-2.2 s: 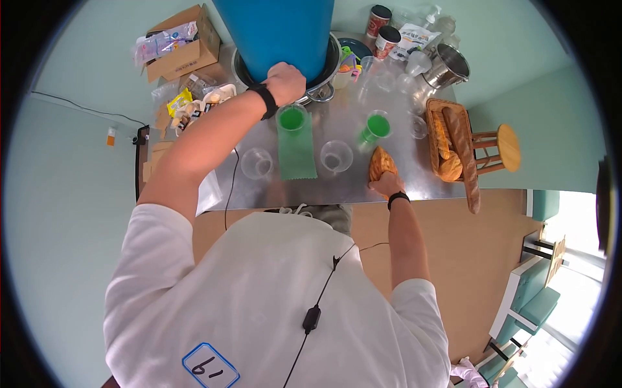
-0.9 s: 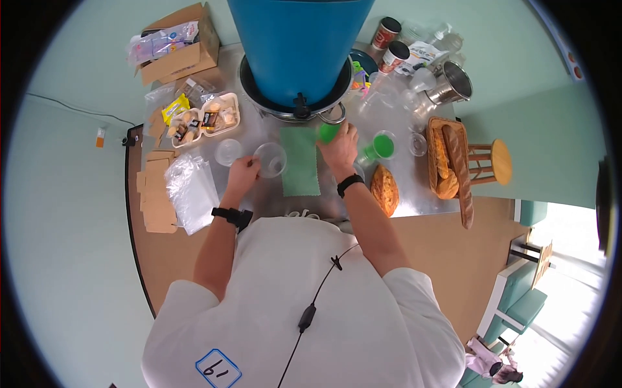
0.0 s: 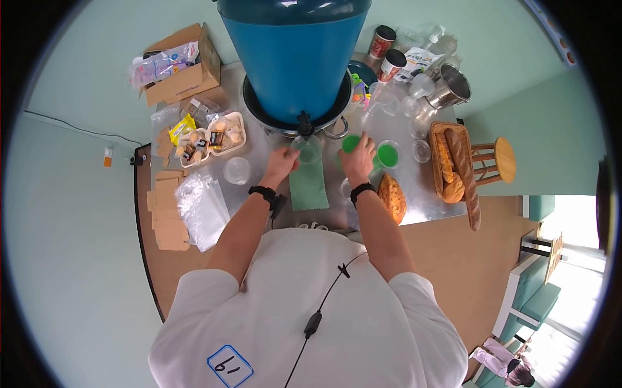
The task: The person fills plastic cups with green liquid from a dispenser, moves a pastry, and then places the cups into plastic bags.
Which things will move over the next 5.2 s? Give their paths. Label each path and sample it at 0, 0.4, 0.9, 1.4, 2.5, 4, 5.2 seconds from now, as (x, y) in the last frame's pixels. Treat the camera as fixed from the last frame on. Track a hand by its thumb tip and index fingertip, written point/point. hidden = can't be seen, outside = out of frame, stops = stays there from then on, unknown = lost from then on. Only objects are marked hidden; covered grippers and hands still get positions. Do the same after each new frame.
left hand: (298, 152)/(296, 152) (283, 143)/(282, 145) (322, 137)/(305, 129) (320, 122)/(304, 122) (314, 118)/(303, 122) (316, 119)/(307, 123) unknown
right hand: (344, 153)/(366, 133) (355, 160)/(378, 142) (383, 220)/(386, 220) (367, 244)/(369, 244) (379, 215)/(382, 215) (377, 205)/(382, 212) (377, 203)/(385, 213)

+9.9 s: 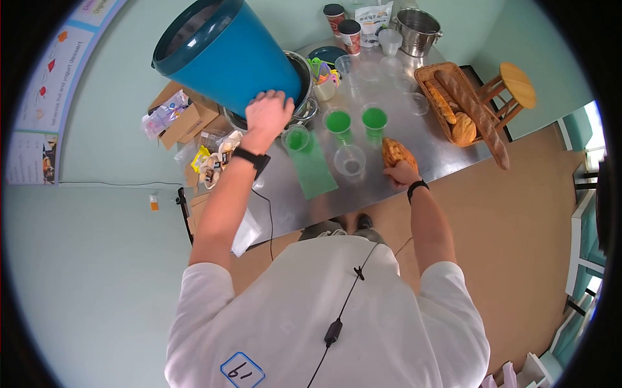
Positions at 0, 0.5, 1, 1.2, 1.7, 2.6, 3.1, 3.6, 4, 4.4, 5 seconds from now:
clear plastic cup: (296, 139) (296, 139) (281, 145) (263, 156) (256, 167) (265, 169) stops
clear plastic cup: (350, 161) (350, 161) (350, 161) (350, 161) (350, 158) (300, 141) stops
left hand: (287, 99)/(279, 101) (290, 142)/(286, 141) (273, 150)/(274, 145) (258, 163)/(258, 158) (248, 173)/(249, 171) (247, 120)/(246, 111) (290, 114)/(279, 116) (279, 108)/(270, 115) (279, 110)/(272, 112) (281, 109)/(274, 117) (278, 118)/(278, 123)
right hand: (386, 170)/(394, 180) (383, 221)/(383, 231) (371, 213)/(374, 218) (355, 181)/(378, 167) (335, 169)/(358, 144) (305, 161)/(320, 135) (390, 150)/(393, 152) (393, 150)/(397, 147) (393, 149)/(397, 148) (395, 160)/(399, 165) (396, 160)/(398, 165)

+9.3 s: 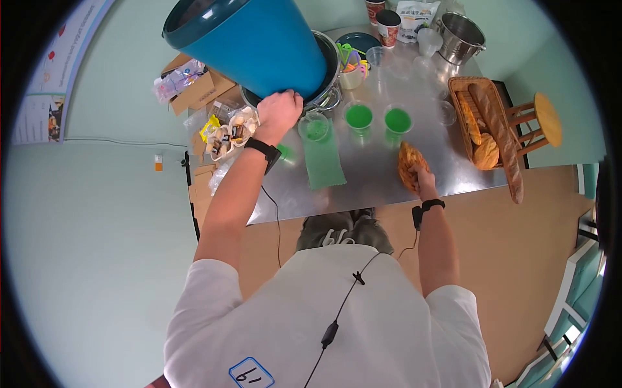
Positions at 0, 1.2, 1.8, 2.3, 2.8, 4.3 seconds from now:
left hand: (296, 95)/(290, 102) (303, 119)/(292, 99) stops

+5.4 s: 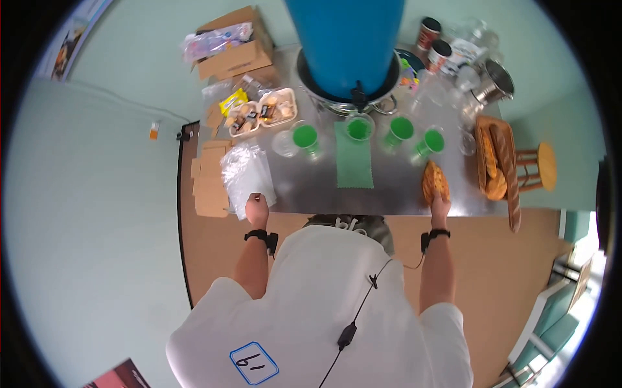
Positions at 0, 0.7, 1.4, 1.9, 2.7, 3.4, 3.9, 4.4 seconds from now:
clear plastic lid: hidden hidden (288, 179) (303, 135) stops
clear plastic lid: hidden hidden hidden hidden hidden (300, 186) (303, 187) (345, 121)
stack of clear plastic lids: (285, 145) (287, 149) (304, 187) stops
left hand: (261, 193)/(260, 193) (291, 146)/(277, 132) (280, 176)/(281, 180) (303, 137)/(304, 129) (323, 137)/(318, 119) (289, 180)/(285, 181) (287, 175)/(286, 174) (331, 130)/(332, 124)
right hand: (435, 189)/(432, 197) (415, 250)/(411, 258) (411, 186)/(413, 193) (405, 197)/(408, 204) (393, 210)/(394, 216) (389, 207)/(392, 212) (393, 210)/(395, 215) (400, 212)/(402, 219)

